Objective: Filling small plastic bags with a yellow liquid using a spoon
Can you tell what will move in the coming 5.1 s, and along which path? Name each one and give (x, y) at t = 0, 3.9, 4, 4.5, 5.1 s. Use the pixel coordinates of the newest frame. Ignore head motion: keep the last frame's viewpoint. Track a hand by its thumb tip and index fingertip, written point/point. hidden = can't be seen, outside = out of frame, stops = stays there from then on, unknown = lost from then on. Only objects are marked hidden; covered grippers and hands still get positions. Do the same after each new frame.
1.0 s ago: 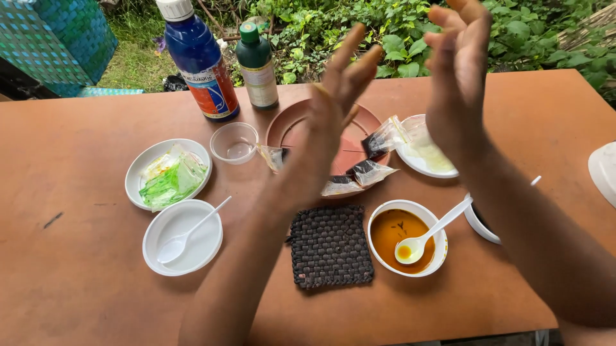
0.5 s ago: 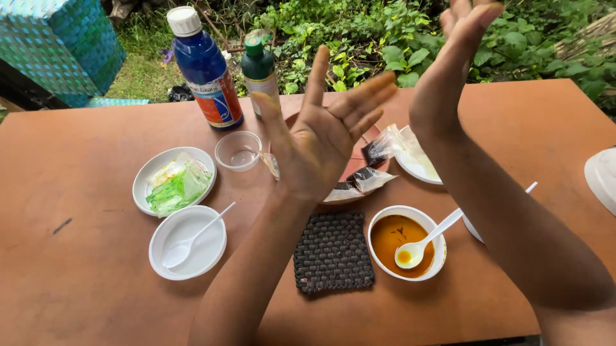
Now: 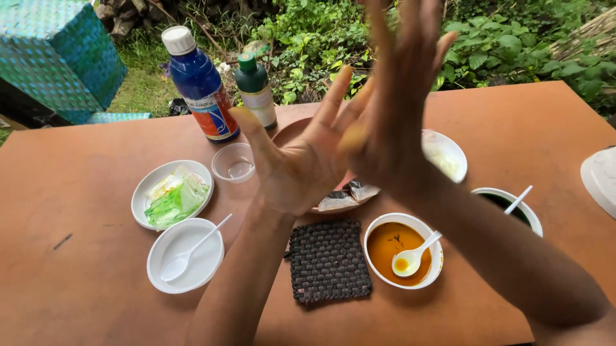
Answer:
small clear plastic bag: hidden (428, 158) (424, 155) (367, 197) (374, 214)
left hand: (239, 117)/(356, 69) (131, 136)/(139, 110) (136, 124)/(164, 110) (388, 188)/(379, 190) (374, 199)/(381, 199)
right hand: (333, 116)/(361, 13) (445, 164)/(452, 159) (444, 155)/(448, 155) (392, 204)/(397, 197) (402, 195)/(396, 195)

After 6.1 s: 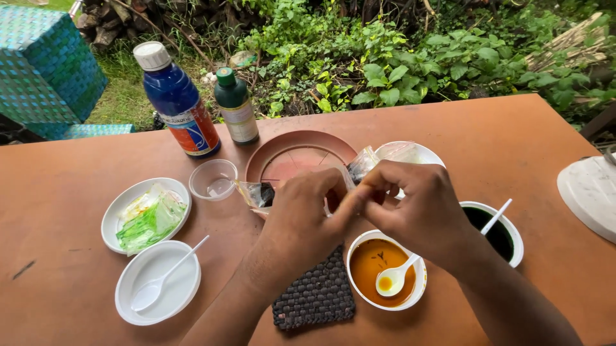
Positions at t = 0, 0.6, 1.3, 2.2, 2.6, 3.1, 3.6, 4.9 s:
small clear plastic bag: (342, 192) (351, 198) (379, 204) (382, 213) (382, 214) (381, 213) (377, 215) (331, 280)
left hand: (366, 191)/(339, 211) (351, 212)/(334, 232) (387, 245)/(379, 162) (408, 245)/(383, 181) (404, 247)/(377, 196) (406, 241)/(374, 195) (405, 250)/(377, 198) (354, 296)/(332, 274)
right hand: (363, 197)/(371, 199) (372, 191)/(375, 188) (354, 196)/(371, 190) (387, 195)/(372, 179) (367, 224)/(355, 183) (375, 208)/(356, 175) (382, 203)/(360, 173) (410, 247)/(417, 235)

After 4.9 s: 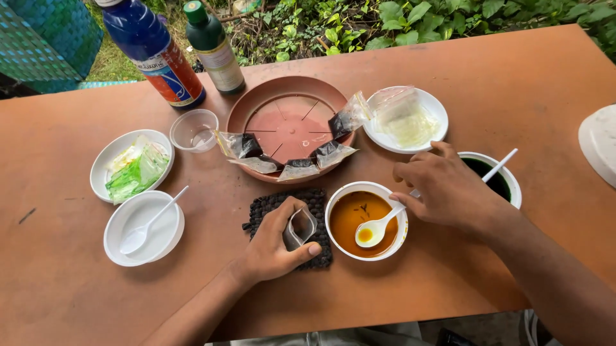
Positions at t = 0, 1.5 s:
small clear plastic bag: (300, 229) (273, 214)
left hand: (320, 245)/(305, 224) (291, 229)/(283, 207)
right hand: (393, 199)/(402, 187) (415, 218)/(419, 208)

